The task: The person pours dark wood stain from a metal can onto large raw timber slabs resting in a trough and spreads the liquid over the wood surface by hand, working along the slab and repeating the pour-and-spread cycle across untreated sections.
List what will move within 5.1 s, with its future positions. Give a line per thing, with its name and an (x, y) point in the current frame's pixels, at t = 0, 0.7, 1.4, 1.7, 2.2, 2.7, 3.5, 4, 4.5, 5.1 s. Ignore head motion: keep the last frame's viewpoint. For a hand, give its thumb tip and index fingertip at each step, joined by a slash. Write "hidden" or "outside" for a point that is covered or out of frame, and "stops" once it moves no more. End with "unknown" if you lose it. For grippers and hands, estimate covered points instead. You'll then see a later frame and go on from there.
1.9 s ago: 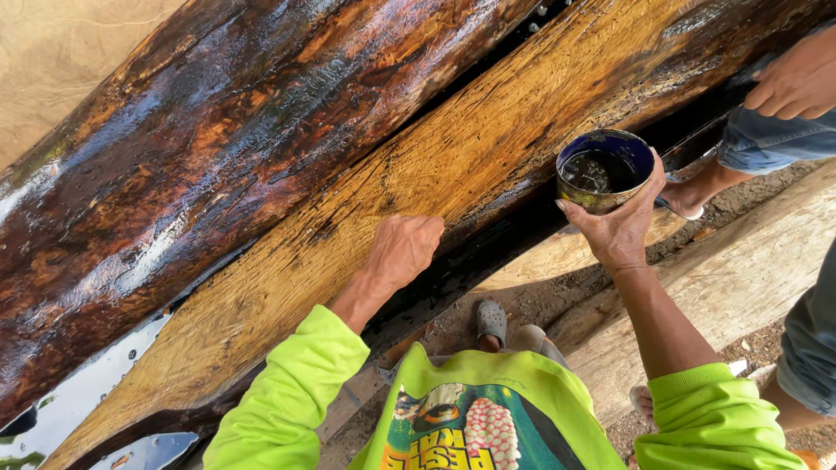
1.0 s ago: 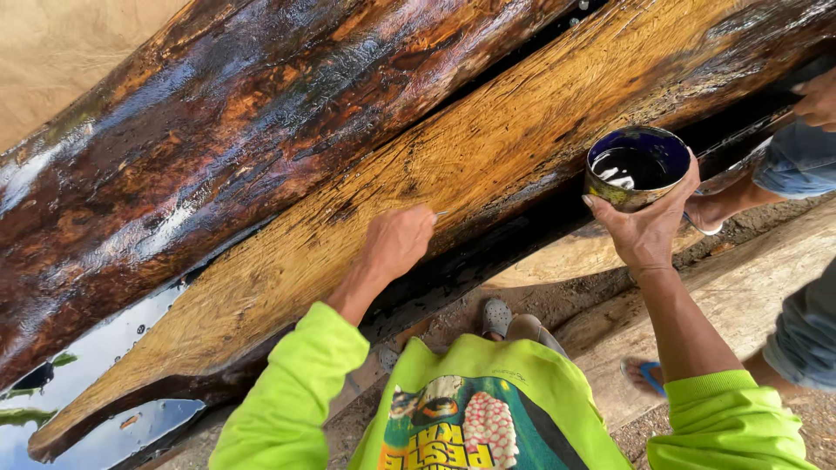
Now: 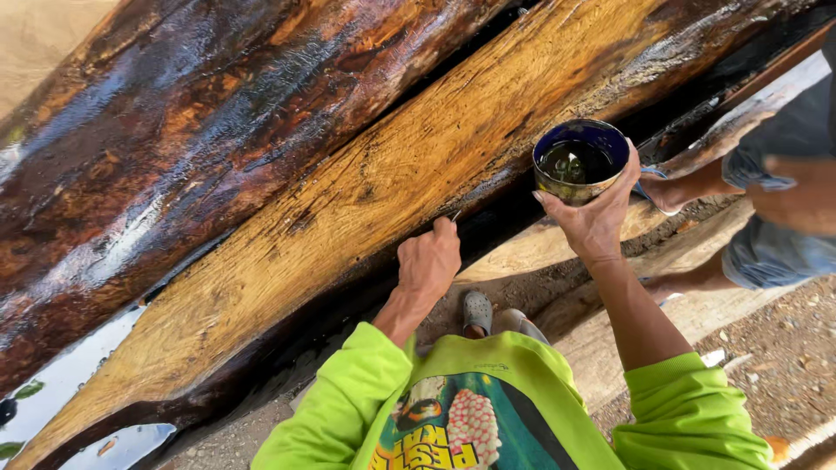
metal can with blue interior: (580, 163) (576, 159) (527, 166) (514, 162) (549, 136) (557, 139) (541, 157) (538, 167) (513, 160) (536, 154)
small thin metal pick: (453, 218) (462, 195) (472, 170) (472, 172) (471, 176) (474, 176) hidden hidden hidden hidden
left hand: (449, 231)/(440, 237) (434, 230)/(425, 237) (463, 170)/(461, 174) (444, 188)/(447, 175) (457, 178)/(460, 178) (463, 179)/(464, 178) (474, 184)/(467, 181) (441, 167)/(437, 169) (461, 170)/(457, 173) (418, 200)/(419, 179)
right hand: (539, 193)/(629, 139) (534, 189)/(627, 124) (527, 204)/(554, 122) (517, 201)/(535, 115) (546, 180)/(574, 86) (555, 185)/(585, 89) (538, 201)/(574, 106) (539, 209)/(567, 120) (517, 204)/(531, 111) (510, 202)/(594, 100)

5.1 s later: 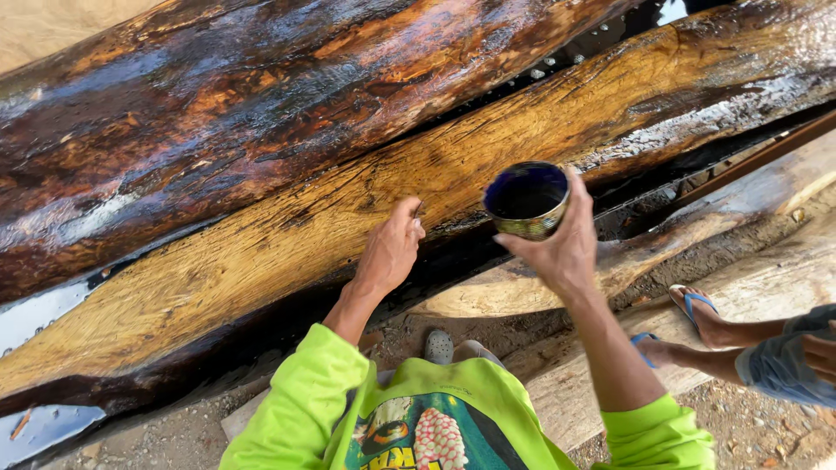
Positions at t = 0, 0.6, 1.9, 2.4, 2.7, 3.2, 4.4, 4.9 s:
metal can with blue interior: (526, 202) (405, 230) (466, 193) (473, 166) (399, 211) (305, 241) (135, 304) (148, 296)
left hand: (416, 221)/(420, 204) (395, 285)/(383, 221) (454, 232)/(444, 161) (459, 211)/(454, 136) (376, 231)/(387, 178) (333, 278)/(261, 231) outside outside
right hand: (497, 239)/(580, 167) (388, 272)/(433, 196) (470, 224)/(521, 161) (476, 218)/(537, 155) (455, 225)/(493, 164) (406, 258)/(418, 193) (148, 348)/(139, 275) (165, 335)/(160, 286)

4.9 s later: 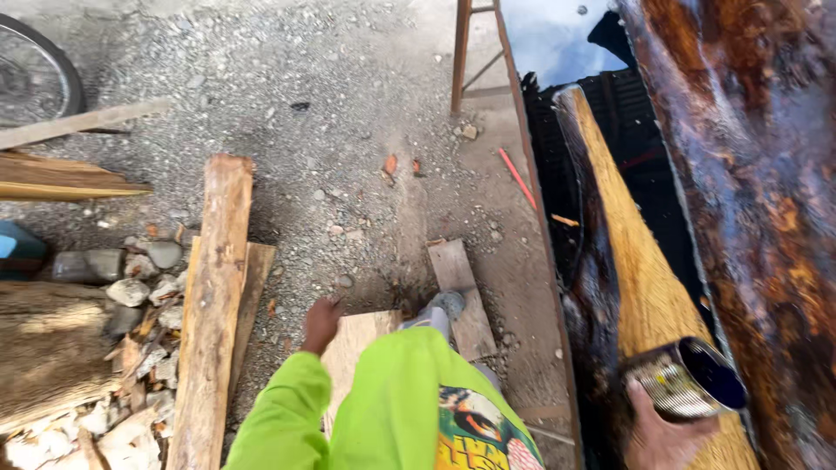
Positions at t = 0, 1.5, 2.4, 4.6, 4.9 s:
metal can with blue interior: (686, 380) outside (654, 461) hidden (577, 73)
small thin metal pick: (337, 302) (619, 330) (616, 249) hidden hidden
left hand: (350, 300)/(344, 298) (604, 322)/(609, 321) (612, 241)/(616, 241) (272, 206)/(259, 207) (417, 68)/(415, 33)
right hand: (634, 384)/(691, 384) outside (605, 422)/(651, 461) unknown

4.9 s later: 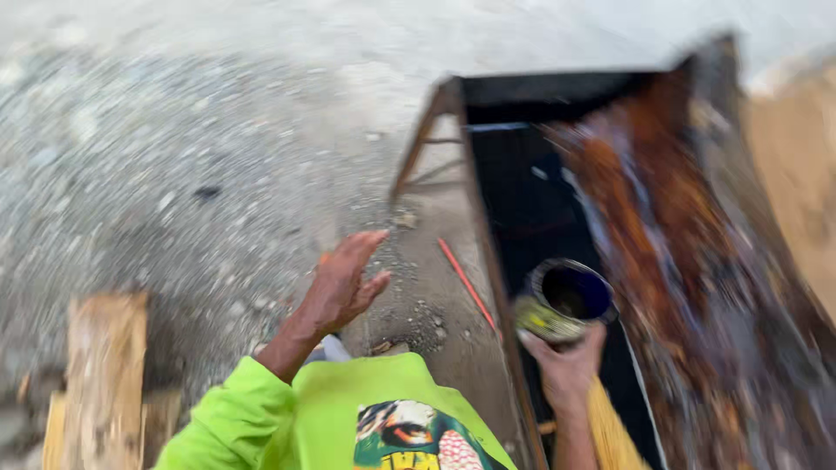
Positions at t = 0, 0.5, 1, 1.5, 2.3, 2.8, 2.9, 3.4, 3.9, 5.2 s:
metal can with blue interior: (564, 302) (590, 364) (536, 198) (545, 193) (564, 263) outside outside outside (621, 459) (587, 393)
left hand: (383, 285)/(379, 242) (566, 358)/(570, 347) (530, 223)/(528, 221) (536, 221)/(535, 219) (562, 256)/(563, 254) (599, 469)/(606, 469) outside outside (619, 458)/(616, 464) (587, 395)/(584, 396)
right hand: (523, 335)/(567, 312) (543, 400)/(610, 390) (559, 425)/(605, 435) (548, 416)/(592, 427) (559, 420)/(592, 430) outside outside outside outside outside

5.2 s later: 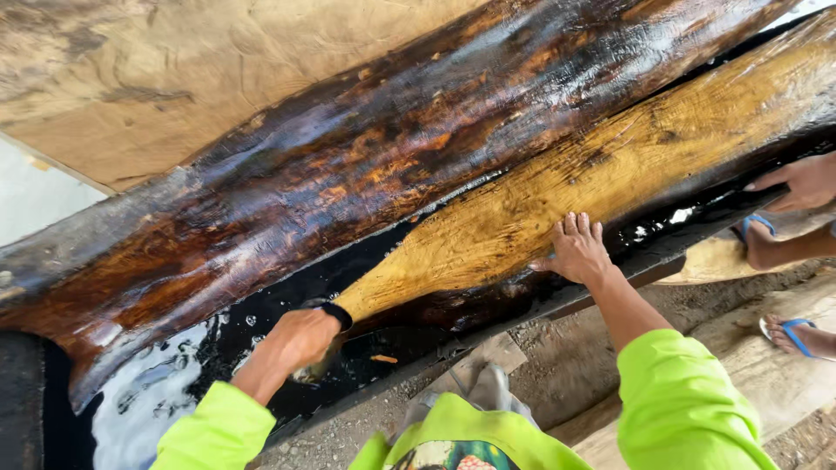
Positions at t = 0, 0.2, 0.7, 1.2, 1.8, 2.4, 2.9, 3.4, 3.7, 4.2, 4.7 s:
metal can with blue interior: (321, 337) (382, 311) (382, 312) (415, 300) (549, 252) (590, 219) (584, 225) (619, 215) (623, 190) (327, 305) (273, 305)
left hand: (322, 338)/(327, 336) (373, 320)/(375, 319) (378, 331)/(375, 328) (416, 302)/(418, 302) (543, 266)/(536, 260) (582, 220)/(585, 219) (585, 233)/(576, 228) (631, 208)/(624, 210) (618, 206)/(605, 202) (315, 293)/(306, 301) (256, 300)/(259, 297)
right hand: (524, 263)/(555, 212) (521, 264)/(553, 211) (521, 263)/(555, 210) (528, 267)/(548, 218) (601, 244)/(605, 200) (674, 199)/(685, 156) (659, 200)/(686, 151) (660, 201)/(687, 145) (664, 205)/(683, 147) (648, 192)/(674, 163) (500, 265)/(511, 227)

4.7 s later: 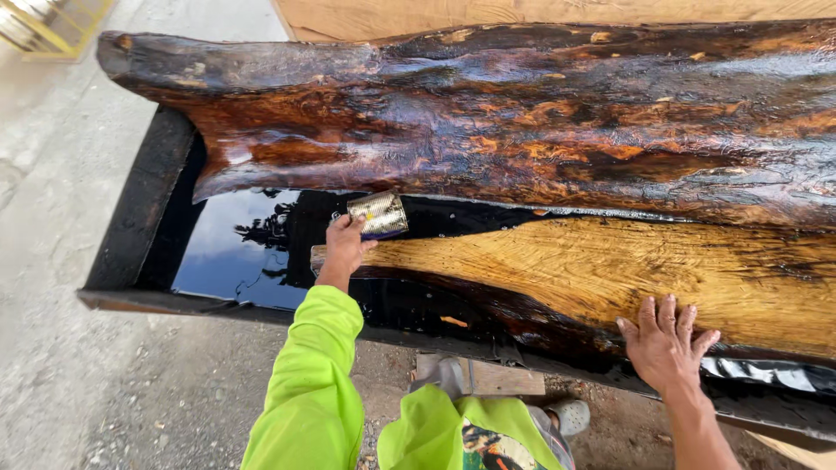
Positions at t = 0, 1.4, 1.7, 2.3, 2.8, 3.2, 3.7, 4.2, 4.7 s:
metal can with blue interior: (378, 215) (381, 258) (478, 293) (501, 302) (530, 309) (500, 297) (462, 281) (506, 303) (493, 298)
left hand: (368, 203)/(370, 201) (372, 266)/(378, 266) (465, 300)/(467, 301) (491, 316)/(487, 316) (512, 325)/(502, 325) (489, 327)/(492, 328) (491, 323)/(493, 324) (546, 348)/(542, 345) (546, 344)/(540, 335)
right hand: (609, 313)/(645, 282) (576, 332)/(622, 290) (572, 328)/(597, 288) (562, 337)/(583, 295) (575, 342)/(587, 296) (573, 344)/(582, 292) (578, 344)/(582, 290) (590, 341)/(584, 287) (569, 329)/(572, 281)

